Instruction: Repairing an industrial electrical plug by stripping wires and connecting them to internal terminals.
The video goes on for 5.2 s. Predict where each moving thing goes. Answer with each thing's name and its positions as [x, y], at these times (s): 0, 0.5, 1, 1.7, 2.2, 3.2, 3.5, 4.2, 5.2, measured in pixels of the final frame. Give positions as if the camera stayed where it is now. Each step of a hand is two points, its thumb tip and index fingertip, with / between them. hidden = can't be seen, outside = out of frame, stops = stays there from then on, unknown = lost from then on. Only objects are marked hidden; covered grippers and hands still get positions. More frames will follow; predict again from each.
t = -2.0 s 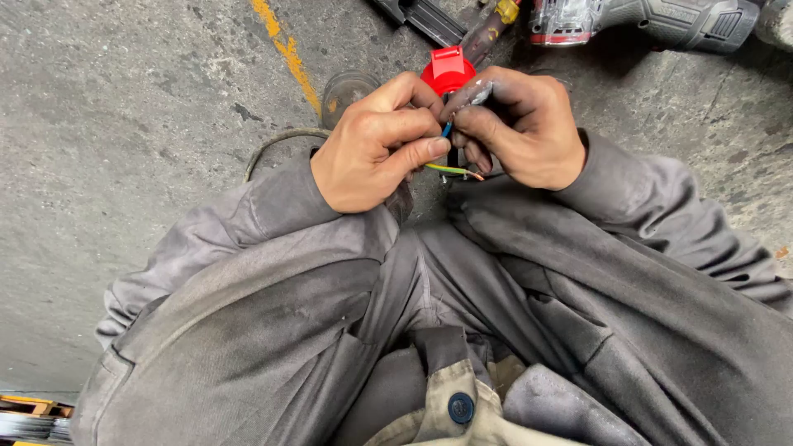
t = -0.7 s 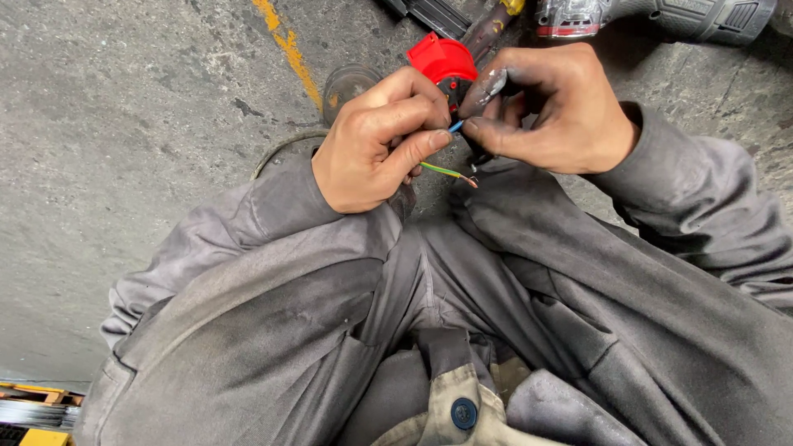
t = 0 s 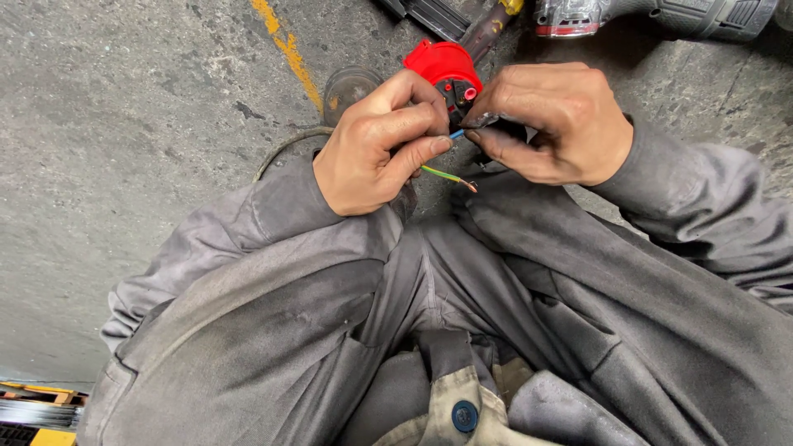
red industrial plug: [444, 72] [446, 84] [456, 87] [453, 51] [451, 36] [429, 36] [421, 48] [394, 114] [410, 121]
grey cable with stripped wires: [304, 133] [304, 124] [308, 121] [417, 140] [277, 108] [248, 111] [263, 93] [243, 119] [245, 131]
left hand: [443, 148]/[437, 141] [443, 160]/[438, 150] [433, 160]/[440, 144] [420, 103]/[403, 94] [412, 101]/[397, 95] [399, 82]/[383, 79] [401, 82]/[391, 65] [372, 150]/[361, 144] [381, 149]/[367, 146]
right hand: [481, 139]/[477, 123] [479, 147]/[474, 133] [465, 87]/outside [448, 97]/[455, 6] [444, 87]/[457, 3] [429, 89]/[423, 27] [421, 89]/[426, 24] [390, 160]/[384, 96] [493, 101]/[499, 67]

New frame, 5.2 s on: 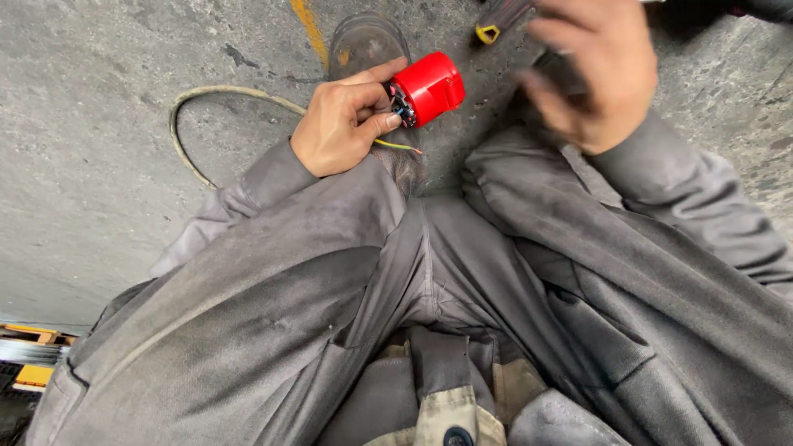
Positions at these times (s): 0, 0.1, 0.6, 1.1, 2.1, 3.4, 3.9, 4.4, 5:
red industrial plug: [426, 89] [428, 89] [424, 87] [440, 76] [439, 72] [434, 76] stops
grey cable with stripped wires: [235, 89] [237, 90] [230, 93] [245, 95] [286, 76] [255, 65] [262, 58] [281, 66] [291, 59]
left hand: [391, 121]/[375, 116] [391, 122]/[375, 117] [393, 118]/[376, 106] [411, 102]/[394, 86] [421, 88]/[422, 78] [404, 84]/[397, 76] [407, 91]/[393, 50] [405, 105]/[412, 90] [414, 106]/[412, 88]
right hand: [527, 72]/[544, 30] [604, 51]/[629, 6] [659, 38]/[675, 18] [534, 81]/[543, 56] [454, 110]/[459, 46] [456, 111]/[463, 53] [458, 113]/[461, 58] stops

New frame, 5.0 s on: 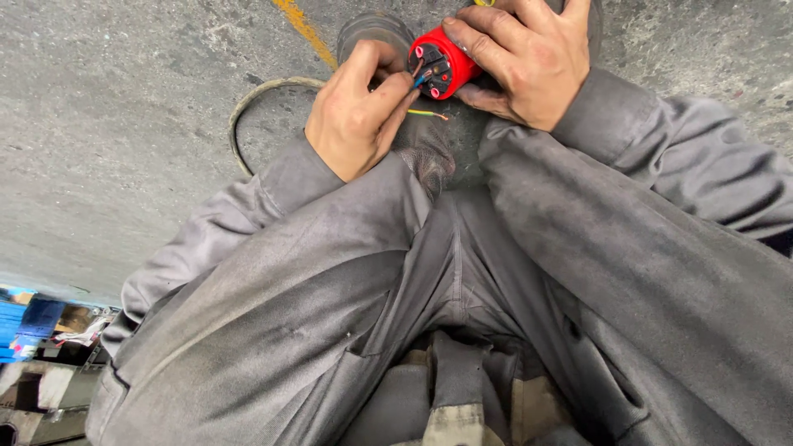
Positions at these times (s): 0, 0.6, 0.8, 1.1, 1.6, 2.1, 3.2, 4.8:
red industrial plug: [442, 63] [444, 63] [447, 63] [453, 63] [458, 59] [447, 63] [434, 63] [447, 67]
grey cable with stripped wires: [280, 82] [288, 86] [286, 86] [290, 87] [290, 84] [284, 81] [253, 96] [278, 98]
left hand: [414, 99]/[406, 82] [414, 95]/[420, 76] [421, 95]/[424, 78] [432, 88]/[432, 77] [442, 87]/[427, 77] [420, 95]/[422, 76] [399, 102]/[400, 90] [429, 87]/[433, 77]

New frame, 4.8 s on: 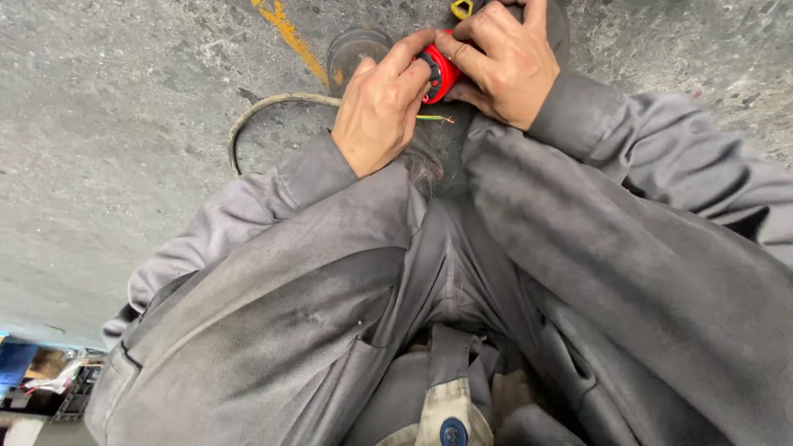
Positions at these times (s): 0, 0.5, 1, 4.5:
grey and red cordless drill: hidden hidden [727, 74] [634, 99]

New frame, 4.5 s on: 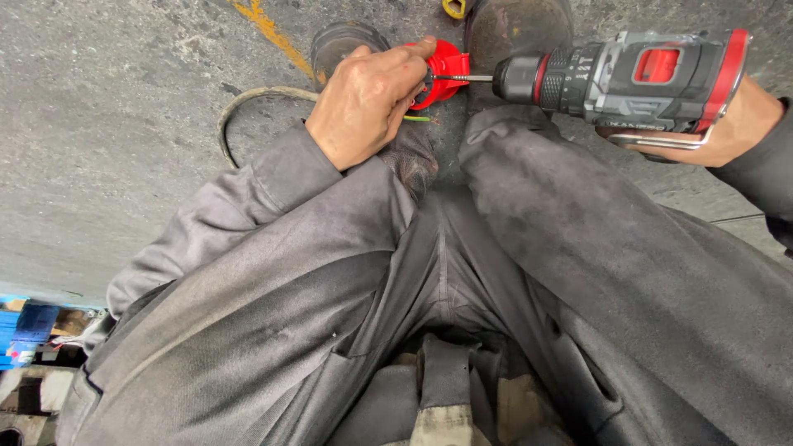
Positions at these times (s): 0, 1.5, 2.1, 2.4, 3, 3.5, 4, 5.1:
grey and red cordless drill: [644, 84] [633, 149] [610, 164] [588, 180] [566, 213] [559, 211] [552, 211] [571, 212]
left hand: [412, 90]/[414, 79] [435, 122]/[430, 54] [431, 123]/[429, 58] [439, 133]/[429, 28] [452, 129]/[422, 37] stops
right hand: [622, 139]/[608, 111] [646, 182]/[631, 149] [632, 186]/[618, 140] [619, 196]/[606, 142] [610, 217]/[582, 138] [595, 221]/[594, 151] [592, 222]/[586, 148] [621, 207]/[598, 136]

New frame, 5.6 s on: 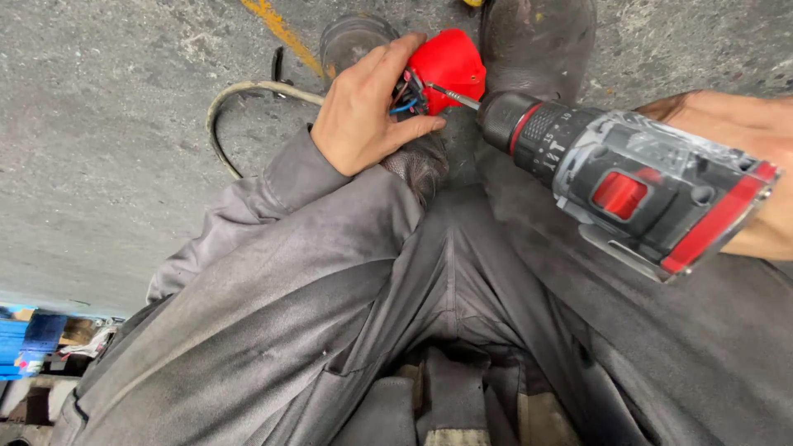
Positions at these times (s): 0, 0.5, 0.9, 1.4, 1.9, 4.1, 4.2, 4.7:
red industrial plug: [445, 72] [452, 65] [451, 67] [455, 72] [451, 74] [373, 5] outside outside
grey cable with stripped wires: [255, 85] [260, 77] [260, 79] [262, 78] [256, 83] [230, 127] [227, 142] [342, 95]
grey and red cordless drill: [587, 195] [594, 175] [561, 191] [546, 221] [535, 216] [701, 25] [675, 14] outside
left hand: [439, 121]/[414, 35] [449, 115]/[413, 31] [441, 118]/[412, 33] [441, 124]/[415, 37] [437, 124]/[415, 41] [362, 33]/[365, 2] [321, 8]/[364, 0] outside

